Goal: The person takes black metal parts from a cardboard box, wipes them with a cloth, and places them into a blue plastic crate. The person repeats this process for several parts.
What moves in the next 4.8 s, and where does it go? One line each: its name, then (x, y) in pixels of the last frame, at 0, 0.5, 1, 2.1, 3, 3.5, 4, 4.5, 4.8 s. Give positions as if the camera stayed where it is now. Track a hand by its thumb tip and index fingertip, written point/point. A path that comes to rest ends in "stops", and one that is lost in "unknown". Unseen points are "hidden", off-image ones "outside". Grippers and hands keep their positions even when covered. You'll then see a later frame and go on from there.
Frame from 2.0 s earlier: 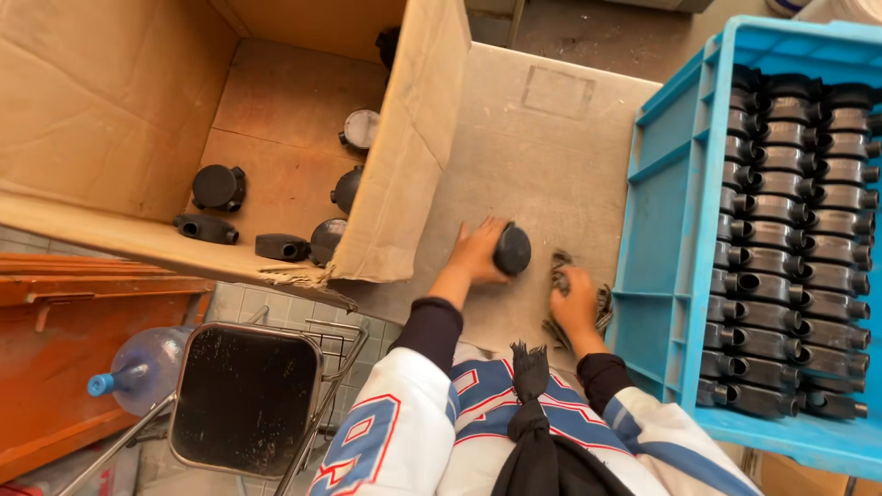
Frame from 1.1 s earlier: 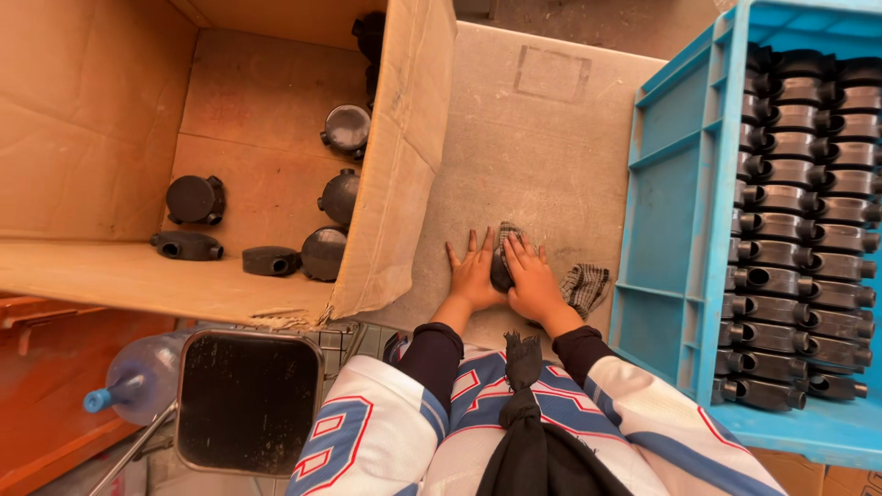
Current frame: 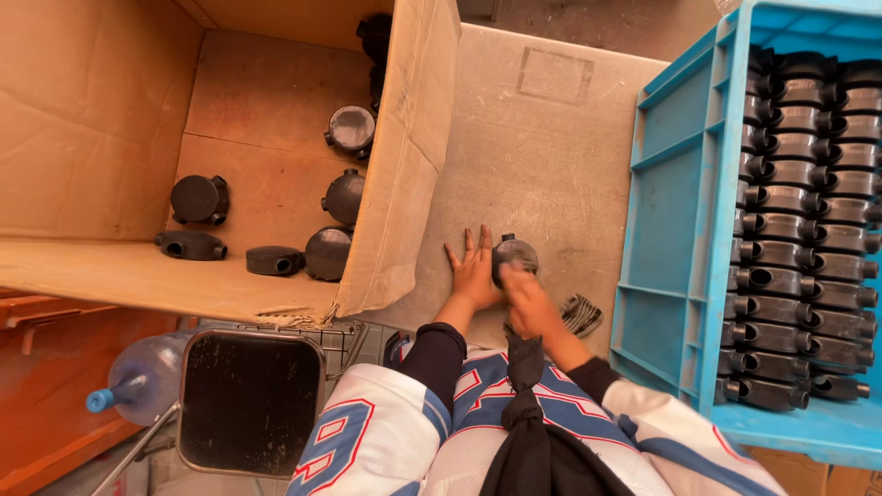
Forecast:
black round metal part: (514, 260) (524, 272) (502, 266) (534, 242) (867, 390) (843, 371) (856, 370) stops
checkered cloth: (558, 299) (551, 288) (540, 297) (564, 297) stops
left hand: (506, 287)/(485, 229) (519, 284)/(507, 258) (506, 290)/(492, 229) (526, 239)/(505, 210) (874, 425)/outside (795, 368)/(851, 329) (799, 369)/(851, 331) (802, 365)/(851, 326) (815, 371)/(864, 327)
right hand: (513, 295)/(501, 272) (554, 268)/(536, 232) (510, 274)/(510, 235) (538, 260)/(565, 230) outside outside/(856, 338) outside outside/(872, 341) outside/(854, 337)

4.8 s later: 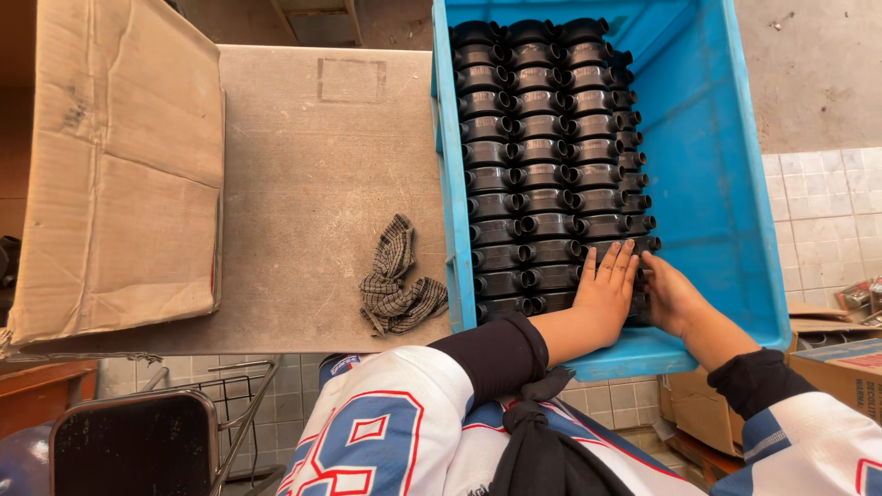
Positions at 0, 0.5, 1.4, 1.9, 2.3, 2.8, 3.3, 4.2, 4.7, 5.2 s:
black round metal part: (638, 298) (609, 320) stops
black round metal part: (127, 177) (127, 177) (127, 177) (131, 190) outside (340, 211) (319, 281) (329, 282) (326, 278) (315, 281)
checkered cloth: (400, 282) (400, 282) (400, 282) (400, 282) (400, 282) (400, 282) (372, 304) (362, 303) (358, 283) (362, 287)
left hand: (613, 308)/(634, 257) (447, 183)/(460, 99) (113, 209)/(84, 153) (140, 212)/(112, 166) (18, 96)/outside (333, 253)/(329, 184) (333, 309)/(304, 255) (319, 307)/(303, 247) (318, 284)/(328, 264) (324, 305)/(316, 251)
right hand: (644, 249)/(631, 268) (442, 181)/(457, 104) (160, 181)/(93, 141) (163, 202)/(108, 160) outside (331, 246)/(366, 179) (353, 293)/(321, 274) (325, 329)/(296, 303) (366, 270)/(369, 239) (337, 294)/(330, 250)

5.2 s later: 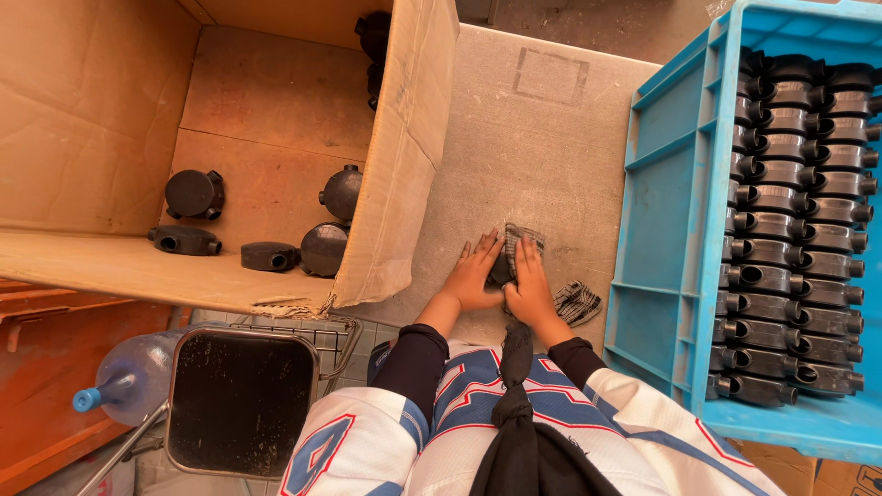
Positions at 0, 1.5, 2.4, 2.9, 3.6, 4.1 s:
black round metal part: (502, 267) (513, 269) (618, 248) outside (873, 417) (864, 417)
checkered cloth: (546, 282) (563, 293) stops
left hand: (506, 292)/(505, 237) (509, 296)/(510, 236) (613, 286)/(614, 213) (860, 430)/outside (816, 436)/outside (788, 423)/(877, 382)
right hand: (514, 283)/(516, 239) (524, 296)/(519, 259) (652, 246)/(641, 216) outside outside/(852, 385) (859, 422)/(856, 394)

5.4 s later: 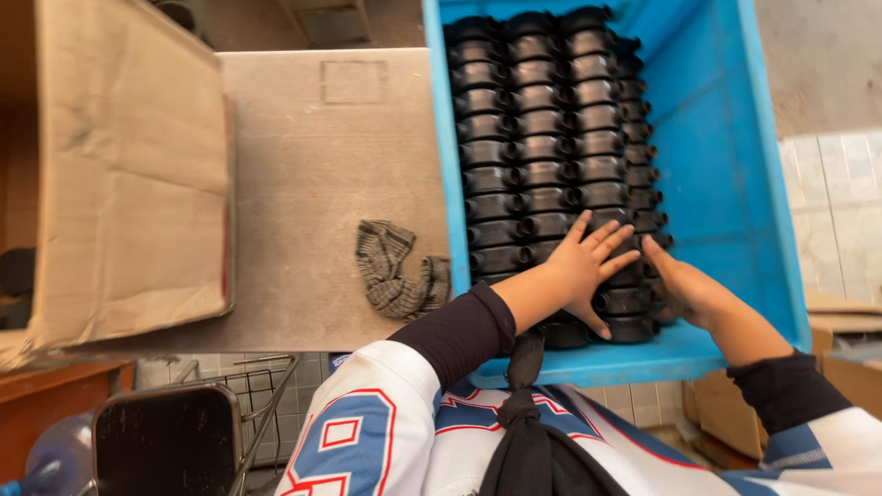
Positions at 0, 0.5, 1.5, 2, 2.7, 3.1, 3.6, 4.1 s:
black round metal part: (16, 270) (16, 270) (52, 272) outside (312, 246) (319, 263) (338, 262) (337, 259)
checkered cloth: (400, 271) (400, 271) (400, 271) (398, 268) (395, 264) (403, 276) (379, 267) (376, 261)
left hand: (607, 339)/(638, 254) (321, 207)/(274, 65) (76, 299)/(68, 246) (14, 102)/outside (338, 275)/(303, 218) (341, 291)/(304, 241) (343, 278)/(328, 236) (342, 276)/(332, 235)
right hand: (632, 230)/(639, 251) (314, 189)/(318, 91) (106, 291)/(65, 256) (15, 101)/outside (348, 273)/(370, 218) (373, 272)/(345, 252) (336, 297)/(318, 269) (339, 297)/(324, 272)

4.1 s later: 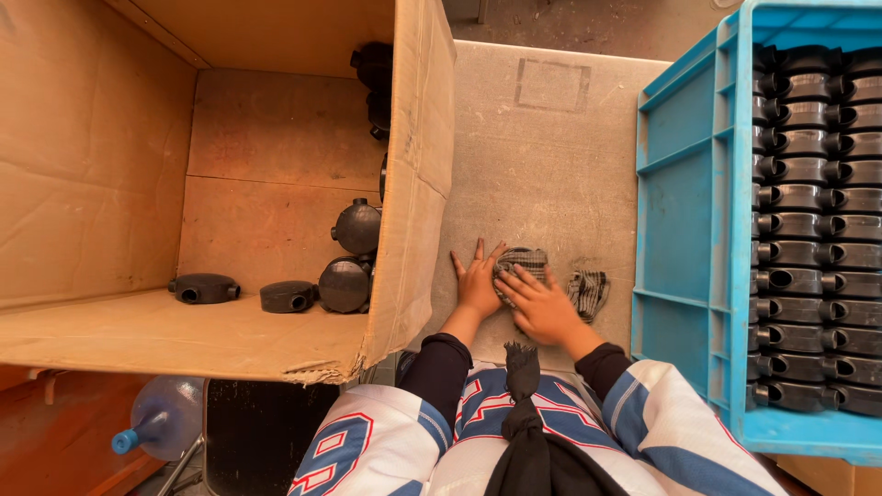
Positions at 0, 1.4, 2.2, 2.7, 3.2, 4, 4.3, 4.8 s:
black round metal part: (517, 273) (525, 254) (526, 261) (529, 261) (520, 264) outside outside outside
checkered cloth: (553, 278) (562, 278) (562, 278) (566, 283) (574, 287) (581, 266) stops
left hand: (510, 288)/(504, 244) (508, 290)/(500, 236) (518, 285)/(509, 224) (514, 278)/(513, 227) (512, 289)/(513, 235) outside outside outside
right hand: (510, 311)/(495, 282) (542, 295)/(518, 257) (538, 300)/(508, 275) (542, 311)/(508, 279) (570, 268)/(579, 234) outside outside outside

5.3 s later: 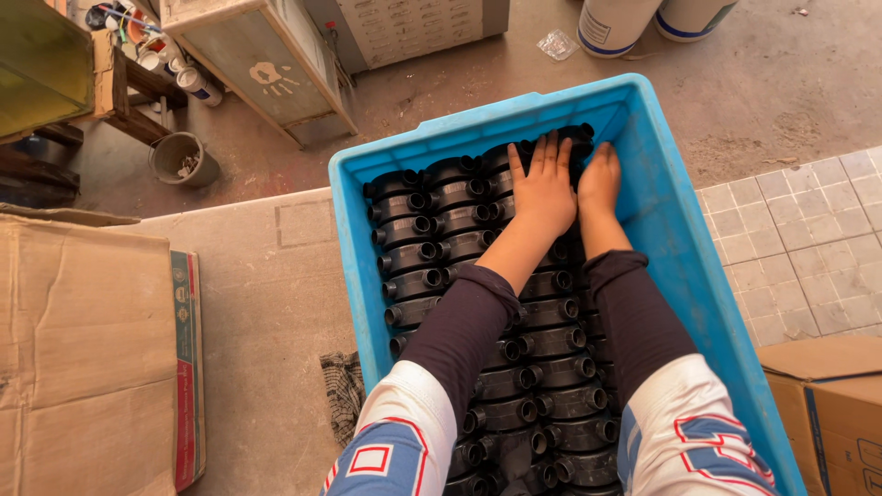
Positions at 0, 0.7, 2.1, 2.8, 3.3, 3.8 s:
black round metal part: hidden hidden (139, 256) outside (298, 400) (302, 397)
checkered cloth: (342, 394) (342, 394) (342, 394) (342, 394) (352, 409) (336, 409)
left hand: (570, 187)/(565, 139) (569, 187)/(563, 124) (112, 273)/(134, 261) (12, 284)/outside (306, 438)/(281, 364) (306, 429)/(273, 373)
right hand: (606, 141)/(606, 139) (632, 145)/(643, 128) (143, 248)/(181, 241) outside (333, 373)/(341, 348) (309, 444)/(292, 417)

